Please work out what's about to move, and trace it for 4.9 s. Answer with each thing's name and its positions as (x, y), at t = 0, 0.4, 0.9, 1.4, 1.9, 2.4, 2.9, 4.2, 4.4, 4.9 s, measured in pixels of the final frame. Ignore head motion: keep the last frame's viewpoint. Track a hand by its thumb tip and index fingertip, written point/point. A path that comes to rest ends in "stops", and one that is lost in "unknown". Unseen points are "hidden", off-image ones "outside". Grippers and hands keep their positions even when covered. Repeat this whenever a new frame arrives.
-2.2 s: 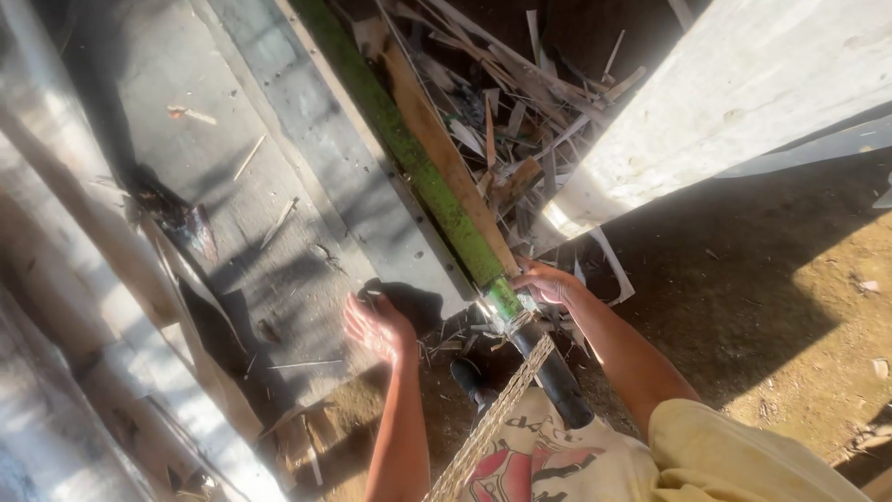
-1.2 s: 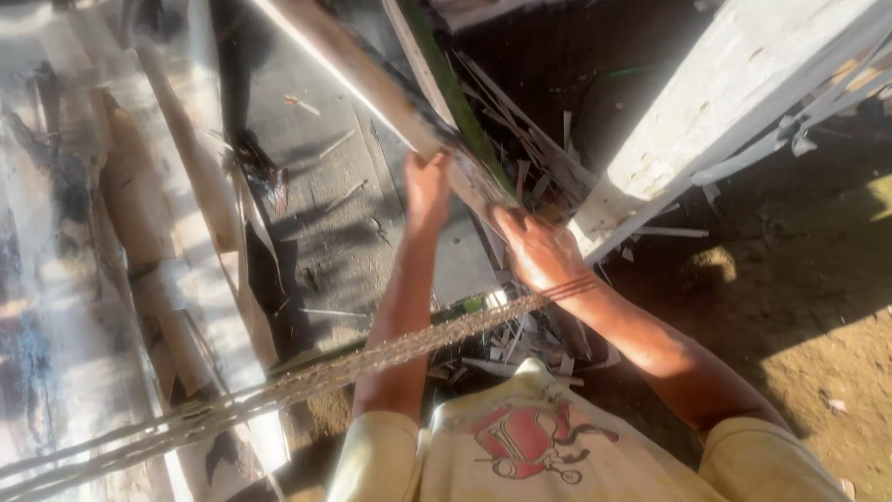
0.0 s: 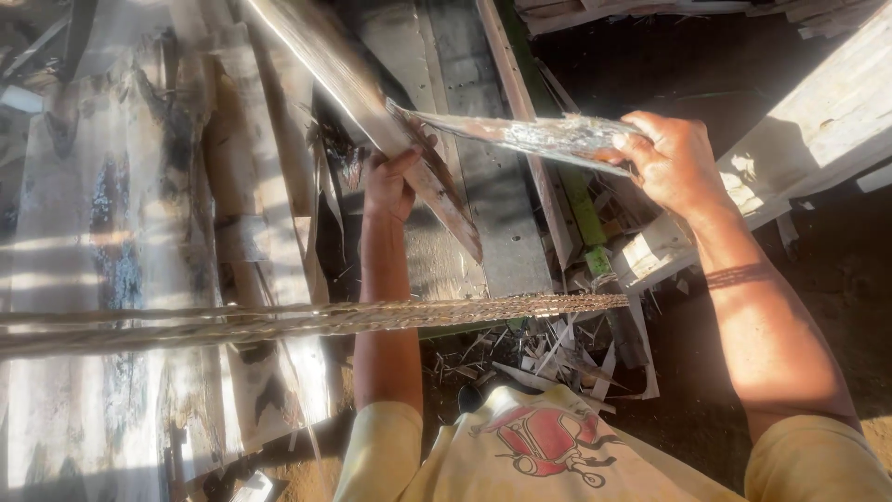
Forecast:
long narrow wood veneer strip: (355, 91) (379, 122) (423, 192) (359, 168) (420, 198) (465, 201) (502, 203) (525, 203) (531, 202) (511, 193)
green cutter lever with blade and black handle: (571, 174) (571, 174) (571, 174) (571, 174) (571, 174) (571, 174) (571, 174) (586, 187) (567, 213) (584, 205)
left hand: (419, 147)/(404, 118) (432, 203)/(425, 181) (447, 266)/(453, 269) (376, 253)/(370, 240) (434, 264)/(425, 254) (478, 268)/(476, 261) (522, 265)/(514, 253) (533, 246)/(515, 219) (530, 233)/(522, 230) (508, 235)/(505, 226)
right hand: (619, 135)/(609, 123) (677, 76)/(674, 68) (609, 131)/(597, 126) (508, 243)/(488, 222) (626, 319)/(612, 317) (564, 405)/(556, 385) (625, 367)/(626, 358) (618, 321)/(620, 280) (600, 345)/(611, 315) (600, 325)/(612, 298)

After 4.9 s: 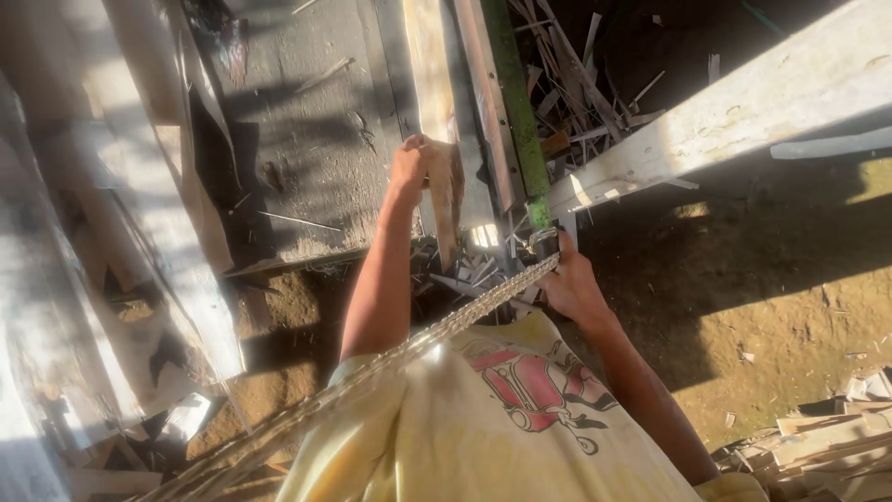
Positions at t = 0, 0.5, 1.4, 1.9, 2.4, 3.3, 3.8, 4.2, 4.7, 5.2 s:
long narrow wood veneer strip: (435, 98) (426, 129) (448, 116) (460, 96) (460, 88) (464, 102) (432, 124) (423, 152) (383, 148) (239, 185)
green cutter lever with blade and black handle: (521, 125) (531, 111) (525, 91) (538, 95) (521, 105) (531, 124) (507, 142) (520, 132) (539, 118) (526, 101)
left hand: (431, 153)/(428, 140) (421, 192)/(427, 192) (452, 212)/(438, 176) (461, 182)/(447, 142) (462, 160)/(448, 123) (460, 154)/(451, 123) (429, 190)/(420, 152) (425, 200)/(424, 186) (399, 196)/(400, 173) (350, 183)/(351, 180)
right hand: (529, 269)/(544, 237) (562, 269)/(549, 240) (498, 255)/(483, 249) (543, 278)/(573, 213) (540, 271)/(562, 221) (544, 278)/(563, 228) (530, 282)/(544, 242) (539, 279)/(551, 240) (502, 284)/(501, 278) (580, 235)/(561, 215)

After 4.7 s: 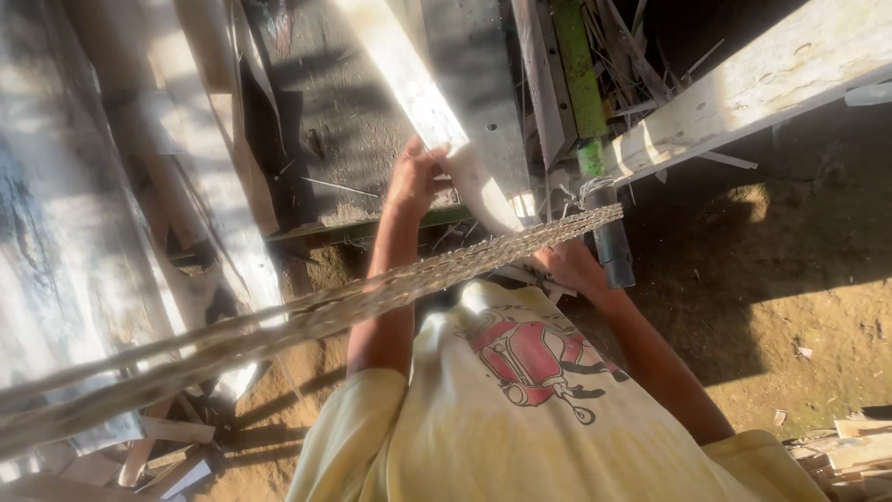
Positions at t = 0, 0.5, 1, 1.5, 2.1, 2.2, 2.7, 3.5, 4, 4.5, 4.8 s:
long narrow wood veneer strip: (422, 105) (284, 138) (324, 144) (295, 124) (372, 160) (366, 149) (350, 150) (308, 131) (372, 183) (419, 207) (419, 216)
green cutter lever with blade and black handle: (580, 70) (568, 51) (589, 37) (551, 90) (568, 69) (573, 65) (564, 67) (537, 93) (594, 14) stops
left hand: (437, 149)/(438, 127) (387, 142)/(388, 140) (427, 115)/(426, 118) (418, 122)/(418, 119) (309, 198)/(304, 211) (291, 184)/(290, 195) (338, 162)/(345, 164) (291, 126)/(294, 131) (314, 145)/(315, 154) (443, 232)/(442, 232) (458, 256)/(460, 261)
right hand: (533, 249)/(531, 244) (619, 183)/(599, 168) (599, 222)/(609, 185) (563, 251)/(583, 225) (578, 230)/(587, 210) (582, 233)/(594, 207) (575, 235)/(594, 203) (554, 248)/(576, 224) (543, 258)/(541, 241) (512, 319)/(506, 327) (516, 327)/(508, 322)

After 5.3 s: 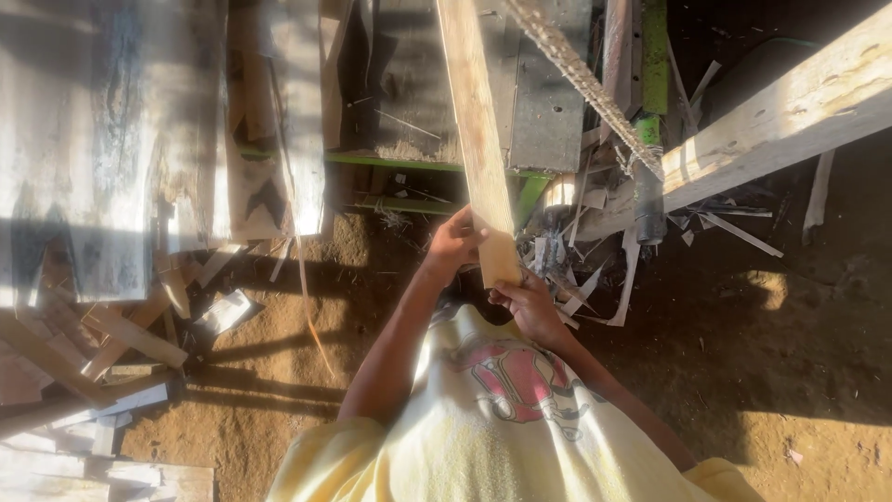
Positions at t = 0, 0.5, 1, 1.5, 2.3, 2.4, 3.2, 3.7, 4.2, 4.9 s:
long narrow wood veneer strip: (477, 125) (520, 47) (534, 34) (554, 54) (558, 66) (556, 65) (554, 87) (539, 87) (488, 43) (439, 100)
green cutter lever with blade and black handle: (654, 56) (619, 70) (602, 84) (605, 94) (601, 105) (599, 101) (614, 101) (586, 122) (616, 106) (651, 29)
thin wood sliver: hidden hidden hidden hidden hidden hidden hidden hidden (569, 67) (471, 129)
left hand: (486, 233)/(484, 210) (506, 149)/(507, 157) (529, 140)/(515, 99) (537, 149)/(529, 109) (542, 146)/(533, 109) (539, 144)/(532, 110) (541, 144)/(532, 109) (537, 159)/(525, 124) (512, 147)/(492, 126) (474, 198)/(457, 184)
right hand: (500, 280)/(496, 269) (613, 195)/(601, 200) (580, 208)/(594, 187) (584, 214)/(605, 194) (576, 230)/(597, 211) (575, 231)/(595, 212) (590, 229)/(612, 203) (566, 254)/(580, 242) (576, 236)/(593, 224) (500, 215)/(496, 208)

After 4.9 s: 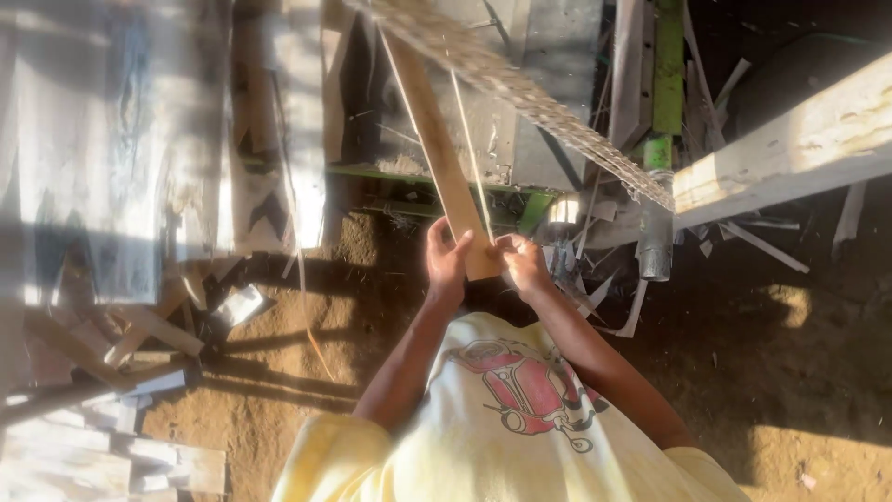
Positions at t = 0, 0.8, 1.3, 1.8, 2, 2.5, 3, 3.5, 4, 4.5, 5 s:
long narrow wood veneer strip: (433, 132) (192, 208) hidden hidden hidden hidden hidden hidden hidden hidden hidden
wide notched wood veneer sheet: (304, 105) (304, 105) (304, 105) (304, 105) (304, 105) (312, 98) (288, 101) (308, 96) (307, 105) (471, 116) (476, 125)
thin wood sliver: (471, 153) (545, 141) (597, 174) hidden hidden hidden hidden hidden hidden hidden hidden
left hand: (465, 235)/(450, 218) (276, 257)/(257, 253) (13, 297)/(8, 309) (106, 279)/(128, 222) (29, 254)/(51, 194) outside (293, 219)/(274, 203) (285, 229)/(269, 199) (284, 227)/(259, 198) (275, 228)/(268, 198) (326, 213)/(315, 185)
right hand: (494, 249)/(490, 242) (511, 242)/(509, 236) (505, 294)/(511, 297) (449, 275)/(452, 274) (412, 258)/(416, 247) (365, 244)/(373, 235) (356, 230)/(367, 204) (374, 201)/(378, 187) (365, 219)/(373, 210) (498, 248)/(521, 230) (487, 231)/(500, 230)

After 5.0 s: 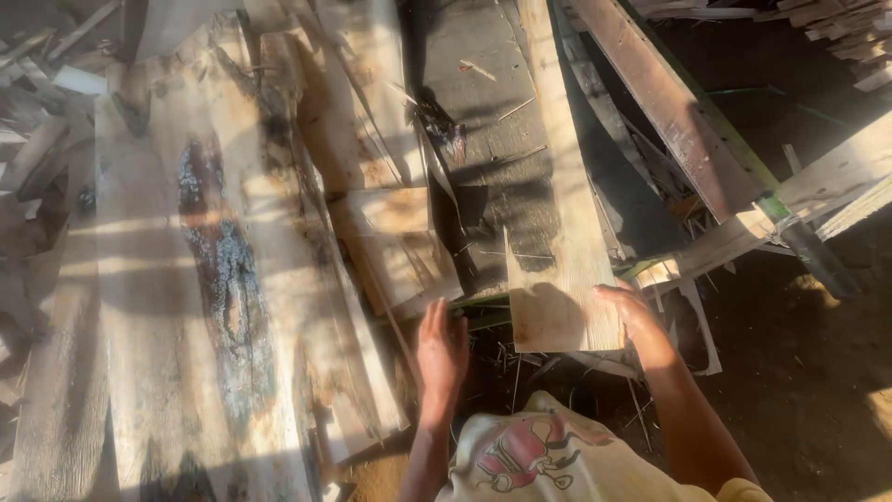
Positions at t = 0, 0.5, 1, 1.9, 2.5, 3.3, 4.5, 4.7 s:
green cutter lever with blade and black handle: (711, 125) (711, 125) (711, 125) (721, 127) (681, 158) (683, 159) (692, 152) (692, 152)
wide notched wood veneer sheet: (574, 202) (800, 145) (770, 149) (707, 142) (711, 153) (681, 154) (759, 158) (775, 162)
left hand: (462, 321)/(440, 300) (623, 258)/(630, 256) (636, 297)/(625, 285) (629, 279)/(625, 270) (635, 286)/(614, 259) (614, 245)/(599, 220) (610, 265)/(612, 267) (611, 213)/(602, 208)
right hand: (596, 289)/(596, 286) (647, 306)/(639, 283) (721, 316)/(702, 303) (791, 270)/(777, 251) (741, 290)/(734, 272) (734, 285)/(732, 262) (682, 324)/(665, 310) (696, 357)/(678, 346)

